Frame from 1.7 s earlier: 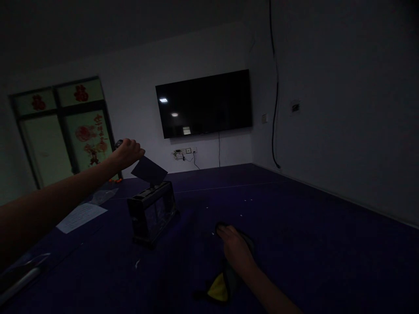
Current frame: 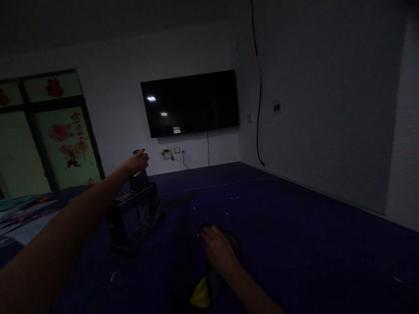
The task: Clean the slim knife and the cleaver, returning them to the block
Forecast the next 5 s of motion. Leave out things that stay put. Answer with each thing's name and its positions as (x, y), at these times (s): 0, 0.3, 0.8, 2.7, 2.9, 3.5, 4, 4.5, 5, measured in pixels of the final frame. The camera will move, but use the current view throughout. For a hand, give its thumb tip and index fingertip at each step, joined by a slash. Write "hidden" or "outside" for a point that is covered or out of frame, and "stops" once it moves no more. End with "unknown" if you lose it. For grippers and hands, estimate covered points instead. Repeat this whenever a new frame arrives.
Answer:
cleaver with patterned silver handle: (139, 175) (141, 178) (141, 174) (137, 179) (137, 179) (137, 179) (146, 178) (174, 172) (203, 174)
black knife block with clear sides: (136, 217) (136, 217) (136, 217) (130, 218) (130, 219) (129, 218) (132, 217) (162, 210) (183, 217)
yellow and grey cloth: (213, 276) (211, 274) (207, 274) (189, 264) (190, 264) (192, 265) (189, 265) (178, 276) (178, 276)
left hand: (142, 164)/(143, 169) (145, 171)/(146, 177) (146, 182)/(150, 186) (126, 204)/(96, 203) (126, 209)/(95, 203) (122, 205)/(101, 204) (122, 201)/(104, 197) (134, 193)/(131, 185) (146, 196)/(149, 178)
right hand: (208, 242)/(197, 238) (208, 242)/(197, 238) (204, 251)/(195, 250) (183, 262)/(174, 262) (184, 262)/(174, 261) (184, 263)/(176, 265) (184, 260)/(174, 254) (193, 195)/(201, 183) (199, 186)/(206, 165)

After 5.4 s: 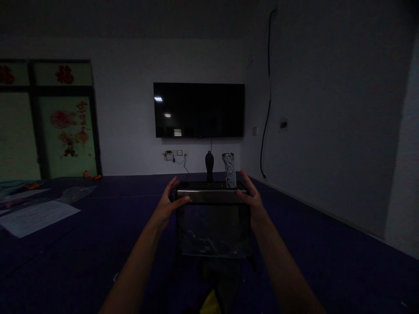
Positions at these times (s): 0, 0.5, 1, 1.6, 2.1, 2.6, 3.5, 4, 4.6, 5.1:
cleaver with patterned silver handle: (230, 181) (273, 176) (293, 187) (278, 188) (276, 187) (273, 186) stops
black knife block with clear sides: (213, 222) (262, 205) (277, 216) (271, 216) (268, 215) stops
yellow and grey cloth: (219, 283) (219, 283) (219, 283) (219, 283) (219, 283) (219, 283) (289, 266) (325, 257) (303, 260) (302, 267)
left hand: (188, 197)/(178, 178) (174, 204)/(176, 180) (174, 202)/(174, 181) (174, 196)/(173, 182) (169, 201)/(170, 185) (174, 198)/(173, 212) (197, 270)/(191, 287) (198, 271)/(192, 289) stops
right hand: (237, 190)/(242, 171) (269, 187)/(302, 176) (287, 197)/(322, 193) (276, 198)/(305, 191) (274, 197)/(300, 190) (244, 207)/(242, 200) unknown

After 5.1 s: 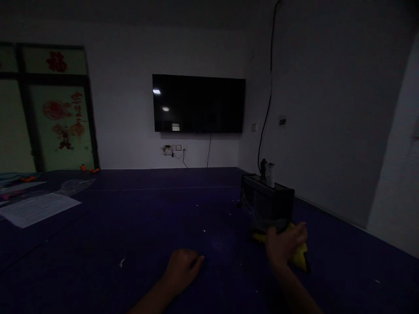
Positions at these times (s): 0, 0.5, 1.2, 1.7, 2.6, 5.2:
yellow and grey cloth: (293, 249) (278, 240) stops
left hand: (201, 256)/(196, 270) (205, 269)/(207, 252) (211, 281)/(219, 267) (213, 272)/(221, 249) (209, 286)/(218, 279) (207, 263)/(208, 267)
right hand: (273, 224)/(304, 221) (192, 249)/(185, 241) (188, 284)/(182, 256) (185, 283)/(178, 262) (194, 286)/(187, 258) unknown

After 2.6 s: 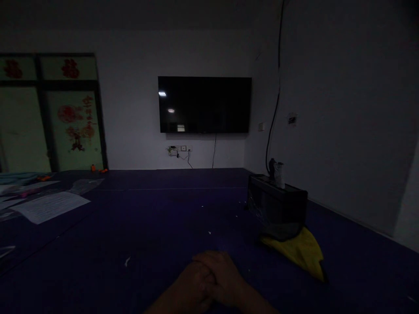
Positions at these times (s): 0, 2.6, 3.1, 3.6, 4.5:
cleaver with patterned silver handle: (280, 179) (280, 179) (280, 179) (280, 174) (231, 172)
black knife block with clear sides: (276, 206) hidden hidden (267, 198) (208, 199)
left hand: (215, 295)/(225, 287) (212, 269)/(214, 273) (212, 270)/(213, 275) (214, 268)/(212, 275) (186, 181)/(178, 170)

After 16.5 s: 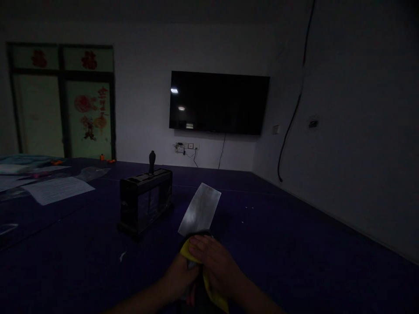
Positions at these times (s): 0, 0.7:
yellow and grey cloth: (204, 266) (211, 256)
right hand: (207, 264)/(189, 250) (215, 245)/(204, 230)

